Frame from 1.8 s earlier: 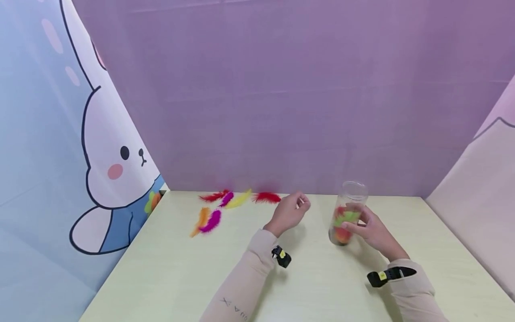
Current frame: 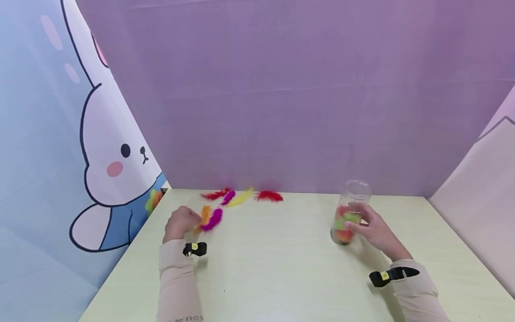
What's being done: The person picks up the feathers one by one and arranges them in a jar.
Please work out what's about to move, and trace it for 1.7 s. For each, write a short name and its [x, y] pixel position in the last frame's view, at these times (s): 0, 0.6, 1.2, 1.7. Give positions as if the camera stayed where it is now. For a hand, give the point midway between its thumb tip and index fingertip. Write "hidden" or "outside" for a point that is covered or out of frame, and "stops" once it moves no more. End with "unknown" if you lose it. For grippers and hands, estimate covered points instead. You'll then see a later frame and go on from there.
large magenta feather: [213, 220] [213, 219] [211, 213] [219, 204]
left hand: [196, 221] [195, 227] [198, 209] [208, 193]

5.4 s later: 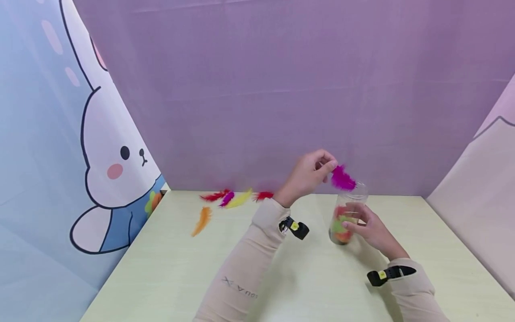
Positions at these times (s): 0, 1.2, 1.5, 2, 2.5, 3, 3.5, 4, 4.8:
large magenta feather: [343, 180] [349, 193] [347, 194] [341, 211] stops
left hand: [336, 165] [348, 178] [346, 179] [341, 177] [318, 191] [285, 206] [252, 208] [231, 207] [228, 211]

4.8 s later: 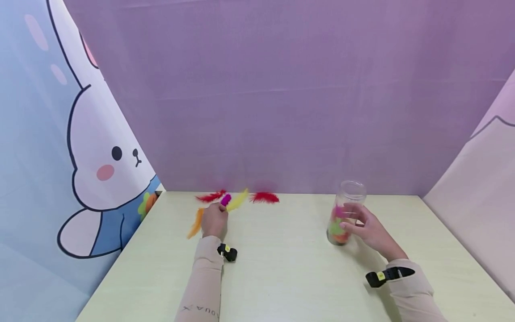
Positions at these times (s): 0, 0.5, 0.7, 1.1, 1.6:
left hand: [224, 212] [224, 212] [224, 209] [225, 201] [225, 196]

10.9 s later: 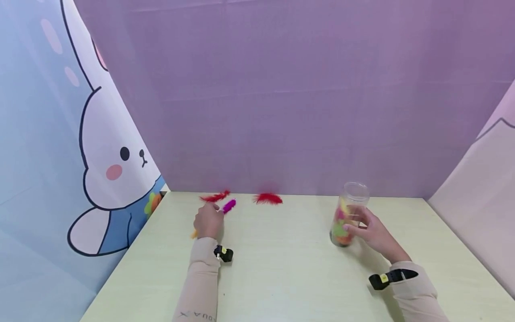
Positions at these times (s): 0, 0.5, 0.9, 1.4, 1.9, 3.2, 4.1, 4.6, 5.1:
small magenta feather: [229, 207] [229, 206] [227, 207] [227, 206] [227, 207] [242, 190] [247, 207] stops
left hand: [217, 211] [218, 216] [216, 218] [217, 216] [219, 216] [232, 194] [242, 189] [245, 192] [252, 192]

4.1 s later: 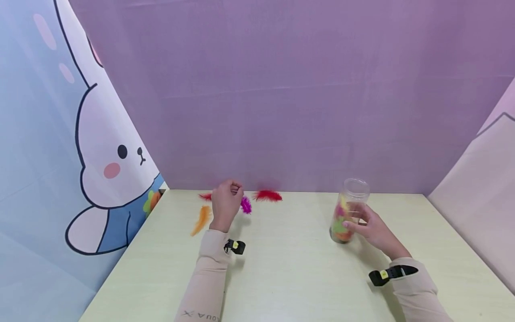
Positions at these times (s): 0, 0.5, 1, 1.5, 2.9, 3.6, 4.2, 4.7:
small magenta feather: [245, 205] [247, 207] [248, 207] [269, 201] [340, 183] [350, 187] [349, 196] [349, 214]
left hand: [241, 187] [244, 190] [250, 190] [264, 187] [333, 166] [345, 171] [351, 177] [342, 179]

